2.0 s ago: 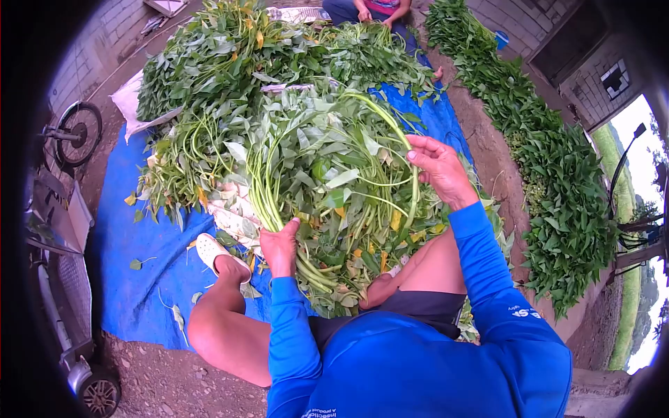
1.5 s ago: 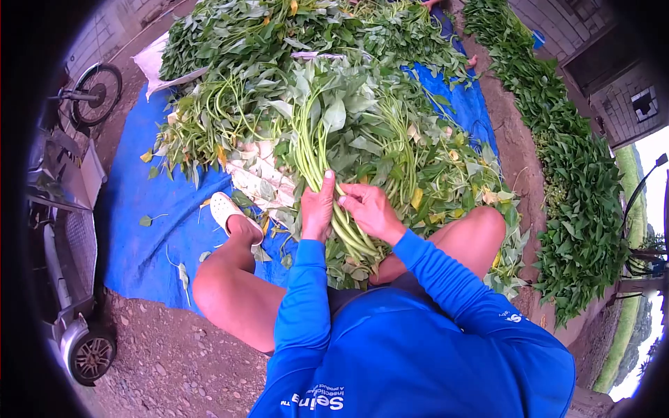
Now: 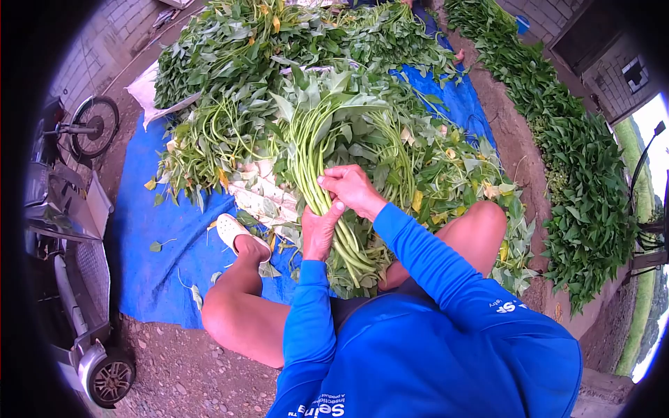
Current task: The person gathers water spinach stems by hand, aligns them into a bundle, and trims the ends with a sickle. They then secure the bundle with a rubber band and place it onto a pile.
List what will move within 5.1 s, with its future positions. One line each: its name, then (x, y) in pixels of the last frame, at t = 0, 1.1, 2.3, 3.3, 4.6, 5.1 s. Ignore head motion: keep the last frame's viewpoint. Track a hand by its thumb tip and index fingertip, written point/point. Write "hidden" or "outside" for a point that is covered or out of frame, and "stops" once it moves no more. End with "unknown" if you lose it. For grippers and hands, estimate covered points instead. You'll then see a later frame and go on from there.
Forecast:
bundle of water spinach: (313, 178) (310, 182) (268, 195) (286, 184) (276, 193) (278, 183)
left hand: (342, 202)/(331, 190) (333, 198)/(334, 204) (290, 191)/(289, 196) (319, 196)/(315, 198) (298, 190)/(296, 194) (301, 189)/(302, 193)
right hand: (318, 179)/(319, 184) (348, 249)/(351, 221) (407, 216)/(405, 213) (448, 114)/(442, 110) (396, 234)/(394, 232) (413, 171)/(415, 174)

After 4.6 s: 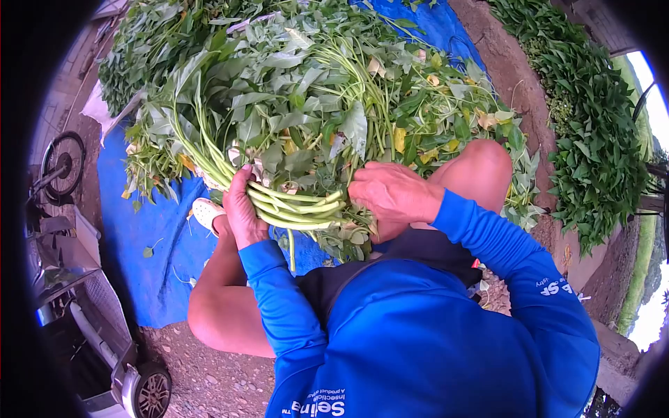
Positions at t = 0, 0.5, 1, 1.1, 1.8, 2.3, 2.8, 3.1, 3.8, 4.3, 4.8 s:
bundle of water spinach: (223, 178) (222, 166) (232, 171) (232, 170) (250, 157) (282, 177) (255, 181) (237, 191) (224, 175) (233, 175) (246, 169)
water spinach stem: hidden hidden (377, 97) (377, 73) (272, 77) (287, 177) hidden hidden hidden hidden hidden
water spinach stem with yellow leaf: hidden hidden hidden hidden hidden hidden hidden hidden (364, 63) (371, 11) (305, 93)
left hand: (246, 165)/(247, 170) (249, 164)/(252, 167) (261, 172)/(259, 171) (261, 172)/(260, 171) (284, 161)/(282, 161) (313, 180)/(311, 182) (286, 220)/(285, 203) (265, 219)/(267, 205) (261, 188)/(259, 185) (269, 182)/(266, 178) (281, 173)/(277, 168)
right hand: (372, 194)/(369, 192) (388, 107)/(392, 110) (383, 118)/(393, 118) (384, 89)/(389, 93) (303, 112)/(310, 99) (313, 209)/(317, 201) (248, 82)/(244, 93) (295, 44)/(292, 51) (362, 74)/(366, 71) (377, 19)/(367, 19) (275, 81)/(277, 65)

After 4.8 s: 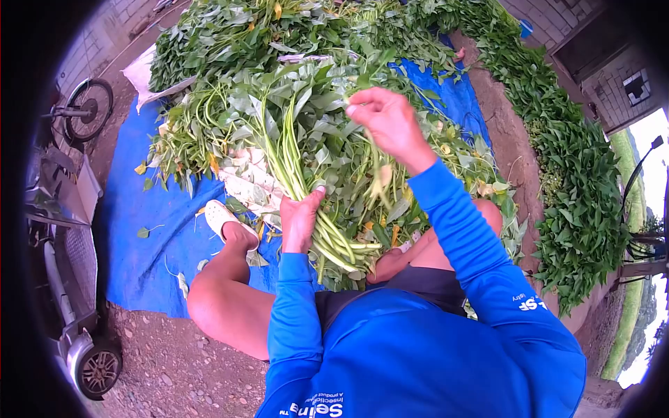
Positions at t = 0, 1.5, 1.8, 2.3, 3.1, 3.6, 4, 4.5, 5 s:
bundle of water spinach: (292, 178) (293, 180) (295, 178) (274, 178) (288, 177) (305, 178) (309, 189) (289, 176) (258, 179)
water spinach stem: hidden hidden hidden (401, 157) (435, 99) (334, 141) (321, 190) hidden hidden
left hand: (321, 189)/(317, 185) (320, 202)/(319, 192) (323, 194)/(321, 190) (299, 198)/(298, 196) (311, 202)/(310, 197) (332, 196)/(327, 187) (330, 195)/(328, 194) (306, 193)/(310, 198) (282, 184)/(283, 188)
right hand: (349, 114)/(351, 103) (338, 197)/(334, 187) (343, 204)/(341, 196) (401, 166)/(406, 162) (443, 113)/(436, 111) (352, 175)/(351, 180) (336, 214)/(335, 215) (352, 213)/(343, 204) (390, 252)/(389, 252)

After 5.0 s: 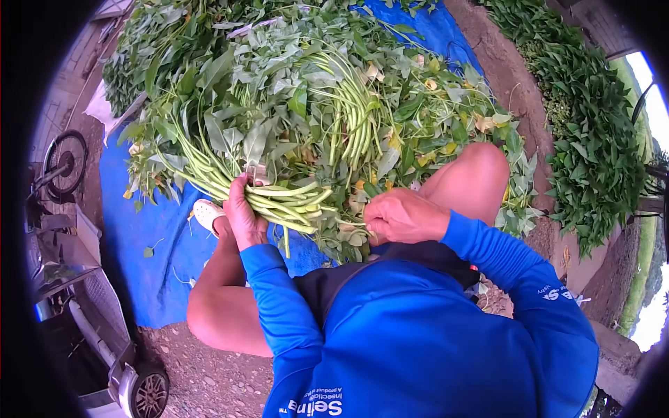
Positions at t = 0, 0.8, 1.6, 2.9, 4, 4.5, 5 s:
bundle of water spinach: (217, 178) (240, 162) (275, 169) (252, 155) (242, 165) (245, 161) (244, 157)
water spinach stem: hidden (376, 60) (298, 154) hidden hidden hidden hidden
water spinach stem: hidden hidden hidden hidden (362, 95) (363, 54) outside
left hand: (243, 175)/(247, 178) (273, 171)/(278, 174) (297, 169)/(306, 170) (282, 170)/(286, 167) (272, 177)/(277, 177) (278, 174)/(281, 174) (274, 169)/(280, 171)
right hand: (374, 225)/(374, 224) (388, 81)/(385, 73) (325, 180)/(326, 181) (392, 38)/(390, 30) (365, 106)/(369, 102) (384, 55)/(386, 71) outside

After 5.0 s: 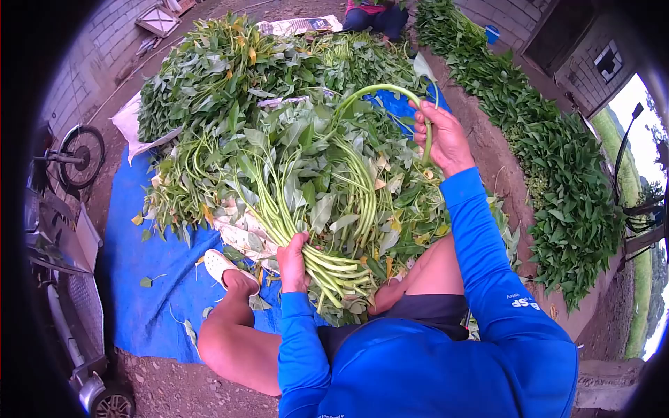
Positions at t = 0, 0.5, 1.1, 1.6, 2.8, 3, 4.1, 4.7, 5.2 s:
bundle of water spinach: (279, 217) (286, 214) (311, 224) (298, 221) (281, 223) (286, 217) (255, 232) (261, 226) (311, 215)
water spinach stem: (402, 92) (400, 92) (339, 242) hidden hidden hidden hidden hidden hidden
water spinach stem: hidden hidden hidden hidden hidden hidden (365, 174) (402, 87) (330, 219)
left hand: (303, 232)/(306, 235) (313, 229)/(317, 231) (331, 234)/(331, 233) (321, 236)/(312, 229) (305, 241)/(301, 235) (304, 235)/(300, 229) (280, 246)/(273, 242) (289, 239)/(275, 233) (333, 226)/(332, 225)
right hand: (428, 104)/(415, 103) (426, 131)/(418, 119) (360, 264)/(356, 267) (365, 273)/(367, 267) (317, 258)/(318, 256) (314, 258)/(314, 255) (368, 188)/(372, 184) (409, 111)/(408, 100) (351, 241)/(348, 238)

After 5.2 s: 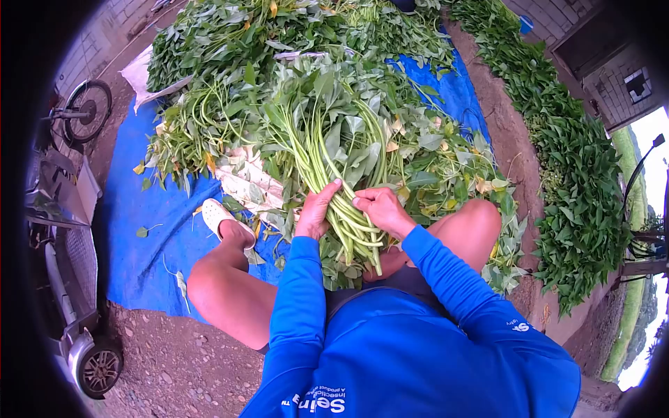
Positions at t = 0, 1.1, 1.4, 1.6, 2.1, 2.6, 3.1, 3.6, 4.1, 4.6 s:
bundle of water spinach: (317, 167) (296, 170) (258, 170) (258, 162) (251, 160) (230, 161) (226, 154) (275, 166) (276, 168) (287, 172)
water spinach stem: hidden hidden hidden hidden hidden hidden hidden (387, 138) (416, 49) (313, 177)
left hand: (338, 181)/(338, 181) (312, 206)/(313, 186) (280, 193)/(280, 180) (283, 181)/(280, 174) (277, 179)/(270, 168) (261, 174)/(249, 162) (255, 170)/(250, 163) (297, 187)/(294, 181) (301, 187)/(299, 185) (311, 187)/(305, 179)
right hand: (355, 200)/(353, 196) (305, 92)/(293, 94) (337, 153)/(339, 160) (317, 248)/(320, 239) (318, 229)/(316, 237) (330, 208)/(325, 214) (412, 213)/(410, 212) (389, 158)/(396, 151) (428, 69)/(427, 61) (332, 201)/(328, 190)

